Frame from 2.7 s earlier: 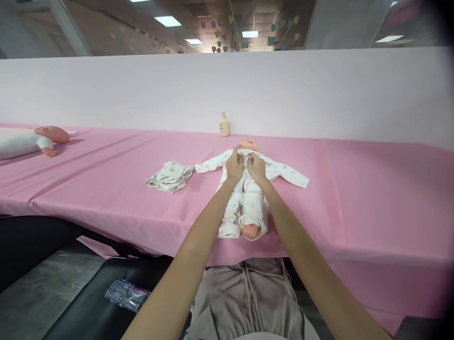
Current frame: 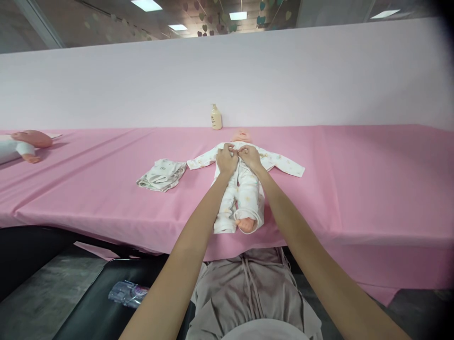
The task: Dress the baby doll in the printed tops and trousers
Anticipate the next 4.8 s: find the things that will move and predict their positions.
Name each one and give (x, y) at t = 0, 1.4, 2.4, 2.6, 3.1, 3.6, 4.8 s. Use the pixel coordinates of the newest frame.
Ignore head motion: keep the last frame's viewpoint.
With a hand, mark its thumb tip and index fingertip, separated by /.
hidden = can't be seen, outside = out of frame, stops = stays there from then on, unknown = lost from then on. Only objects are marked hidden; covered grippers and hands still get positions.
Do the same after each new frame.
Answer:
left hand: (234, 152)/(234, 148) (227, 160)/(231, 152) (225, 161)/(223, 153) (221, 161)/(224, 156) (231, 160)/(234, 158) (232, 159)/(233, 159) (233, 159)/(230, 155)
right hand: (239, 153)/(238, 153) (234, 160)/(235, 157) (250, 146)/(249, 143) (250, 147)/(249, 143) (240, 155)/(235, 153) (240, 158)/(233, 155) (236, 161)/(230, 153)

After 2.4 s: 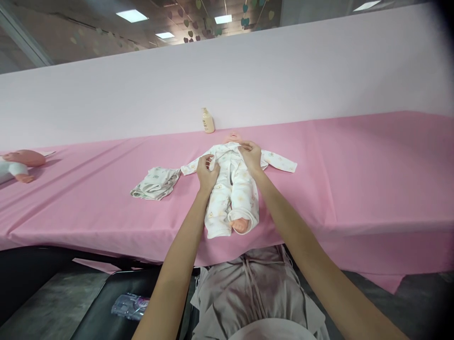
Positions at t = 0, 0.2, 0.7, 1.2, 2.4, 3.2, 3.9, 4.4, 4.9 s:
left hand: (217, 164)/(214, 156) (213, 165)/(215, 159) (223, 163)/(226, 161) (224, 162)/(225, 161) (225, 162)/(222, 158) (224, 165)/(219, 158) (224, 163)/(224, 161) (223, 164)/(224, 162) (224, 164)/(226, 166)
right hand: (240, 147)/(239, 144) (241, 148)/(240, 144) (232, 157)/(226, 155) (231, 160)/(225, 157) (228, 163)/(222, 156) (229, 165)/(225, 161) stops

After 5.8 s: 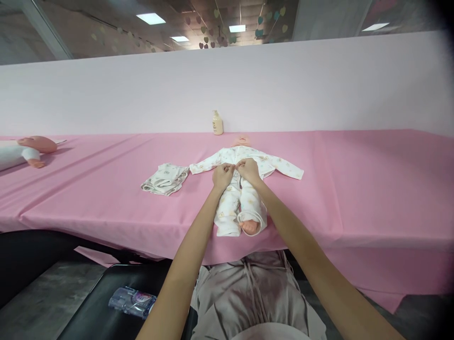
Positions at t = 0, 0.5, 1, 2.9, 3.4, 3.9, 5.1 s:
left hand: (233, 166)/(234, 168) (233, 165)/(233, 168) (233, 166)/(234, 168) (219, 167)/(223, 171) unknown

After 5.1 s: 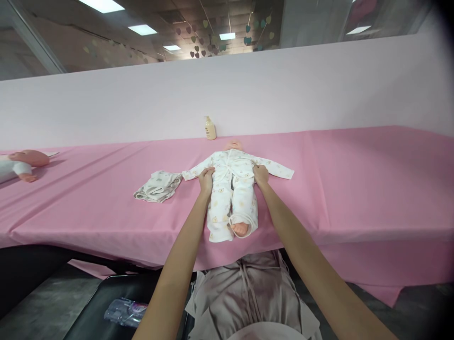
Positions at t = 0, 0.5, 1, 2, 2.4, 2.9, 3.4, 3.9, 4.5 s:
left hand: (212, 171)/(215, 170) (226, 173)/(227, 168) (230, 157)/(233, 159) (232, 152)/(232, 152) (231, 152)/(235, 152) (229, 161)/(231, 153) (229, 163)/(229, 155) (228, 162)/(228, 157) (229, 163)/(233, 161)
right hand: (256, 168)/(252, 171) (242, 155)/(239, 149) (235, 152)/(233, 154) (236, 151)/(236, 153) (239, 154)/(233, 153) (235, 160)/(232, 160) stops

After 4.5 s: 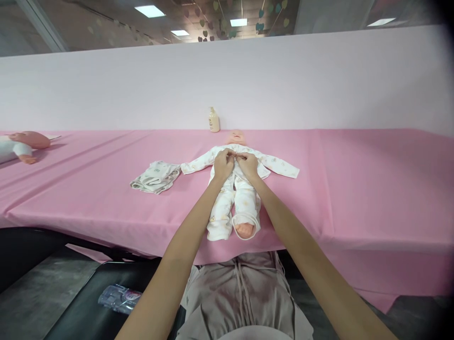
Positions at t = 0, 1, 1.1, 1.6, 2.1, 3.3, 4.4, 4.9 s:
left hand: (231, 157)/(235, 155) (228, 168)/(229, 168) (228, 167)/(229, 168) (227, 167)/(229, 168) (228, 166)/(229, 168) (186, 155)/(181, 146) (228, 166)/(225, 168) (234, 184)/(226, 176)
right hand: (238, 157)/(233, 157) (232, 167)/(231, 166) stops

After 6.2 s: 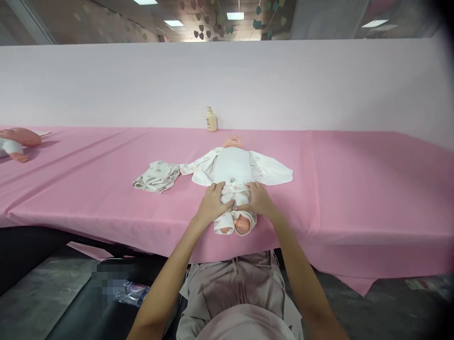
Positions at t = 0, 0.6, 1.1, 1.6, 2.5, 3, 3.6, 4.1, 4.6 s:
white printed baby trousers: (236, 206) (237, 210) (235, 214) (237, 223) (237, 252) (243, 271) (247, 293) (252, 277) (248, 296)
left hand: (233, 200)/(226, 182) (231, 205)/(228, 202) (233, 231)/(224, 200) (224, 224)/(228, 214) (227, 275)/(240, 263) (232, 283)/(234, 268) (228, 304)/(234, 315) (255, 319)/(264, 275) (234, 292)/(217, 298)
right hand: (236, 206)/(244, 189) (241, 210)/(247, 208) (236, 231)/(246, 208) (247, 226)/(248, 220) (251, 268)/(244, 258) (275, 292)/(264, 271) (278, 294)/(266, 295) (275, 283)/(263, 280) (281, 324)/(294, 326)

